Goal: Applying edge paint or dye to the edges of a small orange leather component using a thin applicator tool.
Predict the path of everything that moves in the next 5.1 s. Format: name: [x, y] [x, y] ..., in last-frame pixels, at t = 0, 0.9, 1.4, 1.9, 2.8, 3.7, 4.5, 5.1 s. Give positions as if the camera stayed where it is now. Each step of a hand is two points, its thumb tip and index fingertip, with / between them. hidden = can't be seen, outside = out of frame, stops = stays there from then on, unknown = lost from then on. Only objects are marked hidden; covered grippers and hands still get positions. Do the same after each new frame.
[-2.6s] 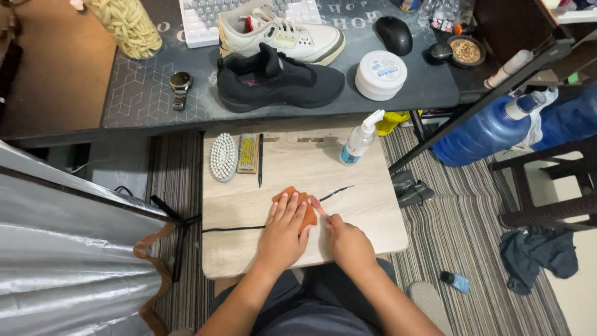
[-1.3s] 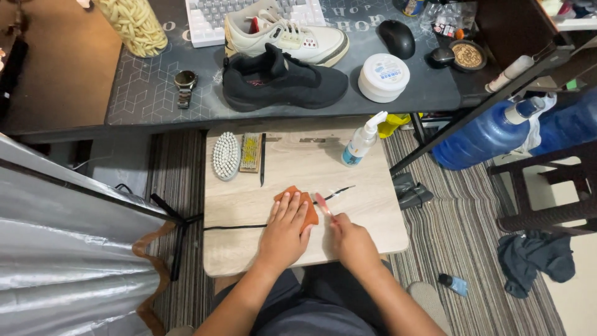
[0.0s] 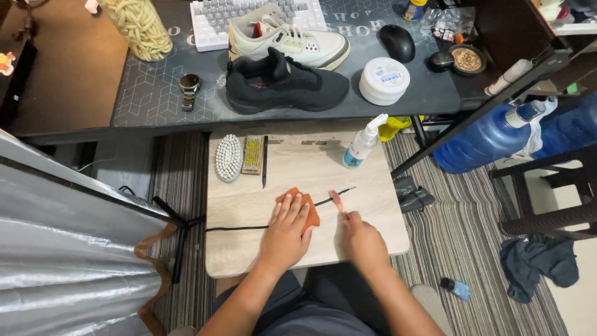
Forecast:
red toothbrush: [343, 212] [329, 218] [346, 213] [338, 215] [347, 211] [329, 221] [330, 223] [333, 217]
right hand: [347, 223]/[349, 220] [334, 230]/[335, 228] [348, 225]/[350, 221] [344, 229]/[344, 223] [352, 224]/[352, 219] [337, 234]/[335, 231] [336, 234]/[335, 232] [339, 229]/[339, 226]

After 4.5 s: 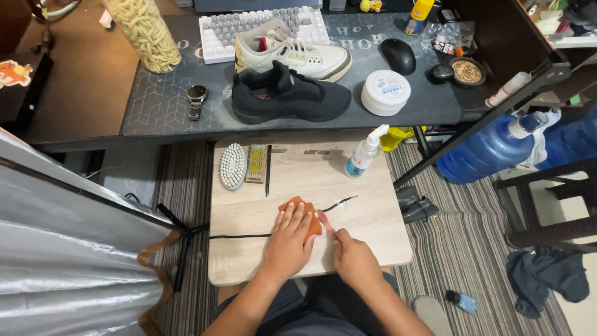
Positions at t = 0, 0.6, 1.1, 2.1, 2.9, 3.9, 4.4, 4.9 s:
red toothbrush: [332, 231] [336, 226] [345, 221] [333, 228] [338, 222] [339, 220] [347, 219] [340, 222]
right hand: [338, 243]/[337, 241] [342, 238]/[342, 235] [351, 232]/[350, 230] [338, 239]/[338, 237] [341, 228]/[344, 233] [347, 231]/[346, 229] [350, 227]/[350, 231] [344, 231]/[346, 235]

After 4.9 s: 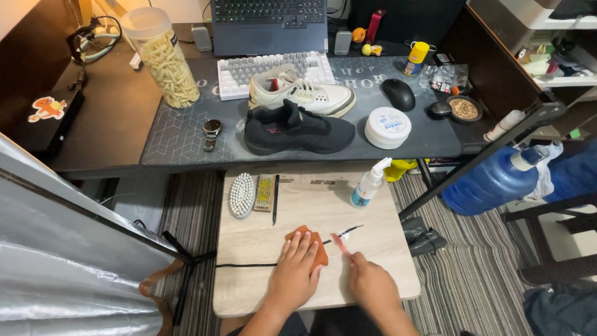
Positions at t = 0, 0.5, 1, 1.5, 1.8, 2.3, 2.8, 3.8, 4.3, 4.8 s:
red toothbrush: [346, 253] [338, 260] [343, 255] [354, 253] [336, 261] [346, 257] [353, 254] [340, 258] [338, 258] [347, 255]
right hand: [350, 262]/[352, 266] [343, 271]/[345, 269] [349, 268]/[349, 267] [355, 259]/[357, 263] [342, 273]/[341, 269] [347, 266]/[350, 266] [354, 263]/[357, 264] [346, 269]/[346, 266] [344, 269]/[344, 267] [352, 267]/[354, 266]

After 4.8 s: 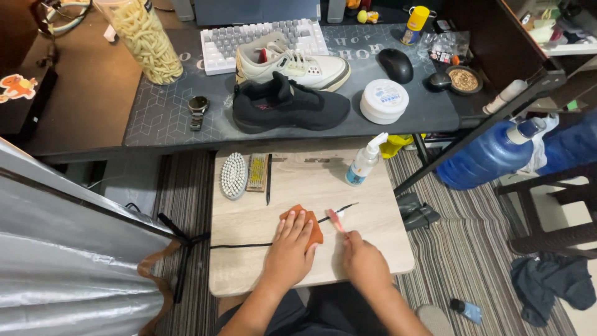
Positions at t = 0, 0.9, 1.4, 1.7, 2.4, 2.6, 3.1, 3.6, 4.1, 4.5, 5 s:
orange cloth: [302, 224] [303, 224] [302, 223] [303, 224] [302, 225] [301, 224] [319, 207] [332, 209] [321, 215] [305, 225] [304, 234]
red toothbrush: [342, 232] [330, 237] [363, 225] [385, 220] [384, 218] [384, 218] [390, 227] stops
left hand: [316, 246]/[311, 220] [316, 246]/[311, 221] [316, 245]/[312, 222] [316, 247]/[311, 223] [314, 246]/[312, 222] [308, 245]/[313, 224] [324, 221]/[329, 207] [341, 231]/[346, 210] [326, 239]/[335, 217] [310, 248]/[317, 226] [294, 225]/[301, 219]
right hand: [347, 244]/[349, 243] [336, 250]/[335, 245] [369, 241]/[368, 230] [397, 237]/[393, 221] [390, 237]/[386, 218] [384, 232]/[385, 218] [357, 229]/[352, 205] [356, 225]/[350, 203] [355, 228]/[349, 204] stops

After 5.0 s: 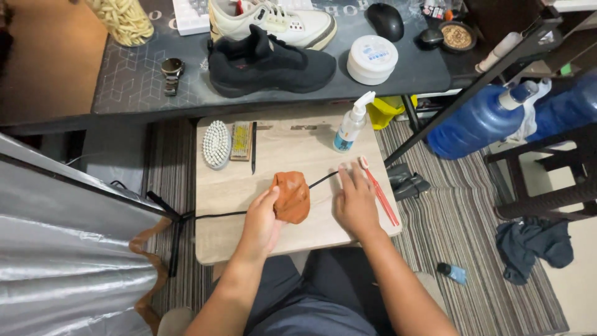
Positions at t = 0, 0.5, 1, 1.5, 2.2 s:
orange cloth: [291, 196] [301, 212] [325, 231] [320, 225] [308, 251]
left hand: [280, 187]/[287, 181] [284, 203]/[288, 198] [338, 262]/[324, 223] [319, 255]/[321, 258] [270, 209]/[286, 215]
right hand: [341, 193]/[341, 167] [336, 207]/[330, 201] [332, 228]/[335, 225] [326, 248]/[327, 211] [344, 235]/[337, 225]

